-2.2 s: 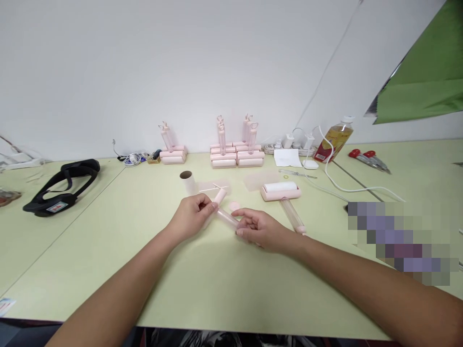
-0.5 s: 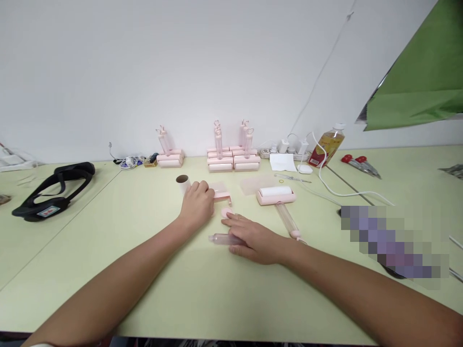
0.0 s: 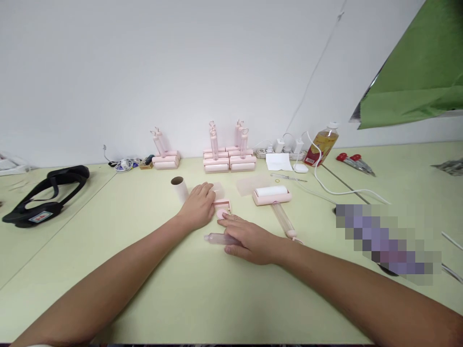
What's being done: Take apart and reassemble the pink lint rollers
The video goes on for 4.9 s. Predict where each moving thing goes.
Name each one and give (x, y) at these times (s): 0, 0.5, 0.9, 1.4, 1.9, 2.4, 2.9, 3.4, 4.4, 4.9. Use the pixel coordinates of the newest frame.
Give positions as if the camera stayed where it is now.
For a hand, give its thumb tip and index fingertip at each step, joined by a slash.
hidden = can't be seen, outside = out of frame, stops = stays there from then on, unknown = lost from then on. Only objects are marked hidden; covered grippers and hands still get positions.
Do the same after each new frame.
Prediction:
pink roller head frame: (220, 203) (223, 204) (222, 203) (220, 201) (211, 200) stops
clear pink roller handle: (221, 239) (221, 237) (224, 228) (228, 224) (228, 224) (230, 223) (216, 230) (223, 241) (208, 241) (223, 235)
pink heart-loop handle cap: hidden hidden hidden hidden hidden hidden (236, 229) (233, 239) (235, 235) (238, 225)
round pink end cap: (221, 214) (223, 213) (221, 211) (218, 208) stops
left hand: (210, 203)/(215, 200) (219, 210)/(222, 196) (218, 206)/(223, 193) (215, 203)/(223, 191) (185, 185)/(182, 171) (191, 181)/(182, 164) (217, 233)/(211, 228) (231, 248)/(223, 246) (209, 243)/(224, 220) (216, 236)/(220, 230)
right hand: (226, 250)/(229, 247) (225, 249)/(225, 245) (228, 240)/(221, 230) (229, 234)/(238, 234) (229, 234)/(239, 235) (230, 234)/(237, 236) (231, 225)/(228, 233) (226, 240)/(243, 255) (231, 236)/(237, 254) (235, 225)/(236, 243)

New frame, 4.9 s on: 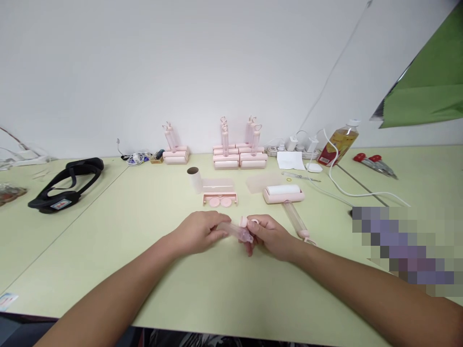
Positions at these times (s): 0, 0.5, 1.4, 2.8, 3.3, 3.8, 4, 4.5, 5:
clear pink roller handle: (233, 230) (193, 187) (196, 188) stops
pink heart-loop handle cap: (249, 222) (246, 213) (214, 199) stops
pink roller head frame: (285, 198) (285, 198) (285, 198) (253, 236) (245, 227) (251, 227) (251, 226) (257, 248) (251, 244)
clear pink roller handle: (295, 217) (295, 217) hidden (231, 245) hidden hidden hidden (242, 274) (245, 277)
pink heart-loop handle cap: (307, 238) hidden hidden (210, 259) hidden hidden hidden (227, 311) (239, 322)
white lint roll: (284, 190) (284, 190) (284, 190) (258, 225) (258, 223) (262, 222) (262, 221) (255, 226) (253, 220)
left hand: (226, 231)/(229, 226) (198, 195)/(193, 199) (199, 200)/(196, 203) (251, 225)/(239, 207) (249, 224)/(243, 207) (253, 229)/(249, 233) (253, 228)/(249, 233) (251, 230)/(242, 219) (244, 223)/(230, 218)
right hand: (245, 221)/(246, 240) (244, 213)/(258, 226) (214, 201)/(222, 202) (254, 227)/(252, 215) (257, 229)/(249, 201) (254, 223)/(250, 204) (253, 223)/(251, 204) (249, 238)/(241, 228) (245, 227)/(239, 220)

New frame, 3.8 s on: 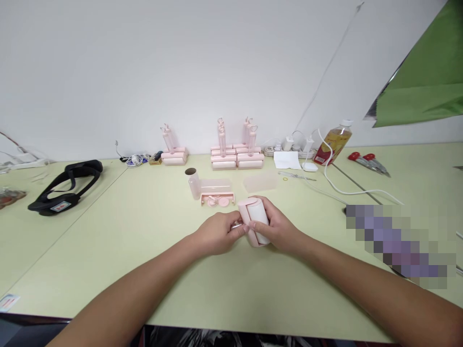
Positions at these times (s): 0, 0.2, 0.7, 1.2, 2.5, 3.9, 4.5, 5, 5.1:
pink roller head frame: (248, 226) (248, 225) (254, 246) (248, 242) (256, 239) stops
clear pink roller handle: hidden hidden (238, 271) (242, 274) (257, 270) stops
pink heart-loop handle cap: hidden hidden (224, 306) (235, 317) (260, 311) stops
white lint roll: (259, 221) (259, 220) (252, 225) (250, 219) (254, 222) (255, 219) (252, 213) stops
round pink end cap: hidden hidden hidden hidden (237, 222) (237, 220) (233, 214) stops
translucent roller cover: (260, 182) (260, 182) (260, 182) (260, 182) (260, 182) (253, 189) stops
left hand: (249, 227)/(246, 232) (249, 227)/(246, 232) (248, 229)/(239, 218) (241, 222)/(227, 218) (240, 227)/(249, 216) (236, 225)/(242, 215) (234, 219)/(237, 207) stops
right hand: (250, 222)/(247, 204) (250, 222)/(248, 203) (245, 237)/(238, 227) (242, 226)/(236, 219) (249, 233)/(241, 215) (264, 196)/(261, 185) (271, 214)/(259, 205) stops

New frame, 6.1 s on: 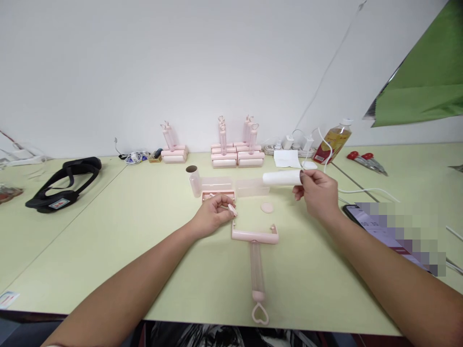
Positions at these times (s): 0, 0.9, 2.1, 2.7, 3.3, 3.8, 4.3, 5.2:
pink roller head frame: (255, 236) (255, 236) (253, 235) (252, 233) (245, 204) (243, 233) (243, 239) (262, 197)
clear pink roller handle: (257, 268) (257, 268) (255, 265) (254, 263) (266, 222) (259, 230) (256, 231) (252, 232)
pink heart-loop handle cap: (260, 308) (260, 308) (257, 306) (256, 303) (291, 243) hidden hidden hidden
round pink end cap: (232, 209) (238, 215) hidden hidden hidden hidden (251, 211) hidden
round pink end cap: (267, 207) (267, 207) (251, 217) (251, 212) (258, 211) (265, 210) (265, 210) hidden
left hand: (237, 214)/(234, 207) (242, 222)/(240, 217) (246, 238)/(240, 235) (246, 236)/(240, 233) (241, 221)/(228, 224) (249, 232)/(250, 235) (253, 236)/(248, 247) (254, 195)/(253, 193)
right hand: (296, 174)/(297, 177) (295, 167)/(289, 174) (251, 224)/(256, 225) (252, 225)/(256, 225) (259, 214)/(255, 206) (259, 243)/(252, 242) unknown

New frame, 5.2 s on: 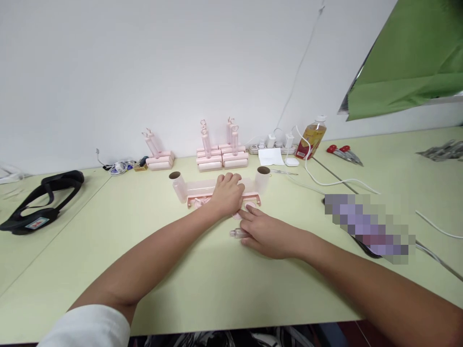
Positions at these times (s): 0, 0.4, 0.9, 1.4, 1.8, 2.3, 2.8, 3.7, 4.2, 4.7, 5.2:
pink roller head frame: (247, 198) (248, 198) (247, 198) (245, 198) (245, 198) (245, 199) (244, 195) (239, 194) stops
clear pink roller handle: (238, 233) (236, 230) (236, 228) (235, 232) (235, 231) (238, 225) (240, 225) (240, 222) (230, 220) (232, 232) (222, 227)
pink heart-loop handle cap: hidden hidden hidden hidden hidden hidden hidden hidden (253, 221) (246, 228) (256, 193)
left hand: (240, 196)/(239, 194) (238, 202)/(239, 200) (235, 203)/(237, 198) (232, 198)/(232, 197) (234, 197)/(231, 199) (233, 198)/(231, 197) (232, 196)/(231, 195) (232, 208)/(237, 206) (219, 218)/(220, 218) (238, 237)/(235, 235) (233, 226)/(227, 227)
right hand: (243, 240)/(246, 238) (240, 236)/(242, 231) (240, 235)/(242, 232) (239, 237)/(239, 231) (239, 238)/(239, 230) (242, 232)/(241, 228) (244, 232)/(244, 228) (242, 230)/(245, 229) (245, 230)/(257, 232) (236, 231)/(254, 243) (252, 196)/(263, 206)

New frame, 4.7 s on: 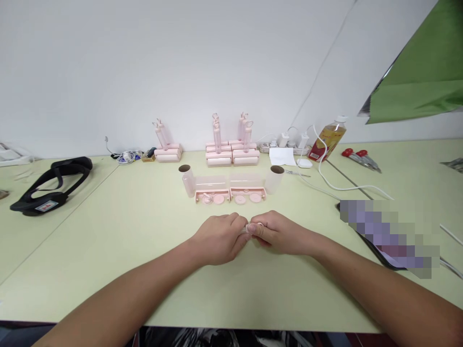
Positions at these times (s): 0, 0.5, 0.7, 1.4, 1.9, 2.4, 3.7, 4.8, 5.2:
white lint roll: (187, 176) (187, 176) (187, 176) (187, 176) (187, 176) (187, 176) (187, 176) (242, 193) (241, 214)
clear pink roller handle: (245, 229) (235, 223) (238, 231) (237, 233) (250, 218) (278, 185) stops
pink heart-loop handle cap: (256, 227) (269, 192) (268, 189) (260, 195) (254, 195) (254, 195) (254, 195) hidden hidden
left hand: (248, 235)/(243, 233) (243, 224)/(236, 224) (248, 237)/(242, 234) (249, 239)/(243, 235) (250, 242)/(265, 238) (245, 247)/(255, 238) (184, 177)/(186, 168) (230, 202)/(229, 204) (208, 201)/(208, 189)
right hand: (247, 229)/(264, 243) (264, 194)/(275, 206) (264, 187)/(275, 198) (257, 194)/(268, 204) (248, 209)/(255, 228) (275, 188)/(282, 192) (258, 226)/(271, 230) (246, 201)/(245, 200) (240, 216)/(243, 210)

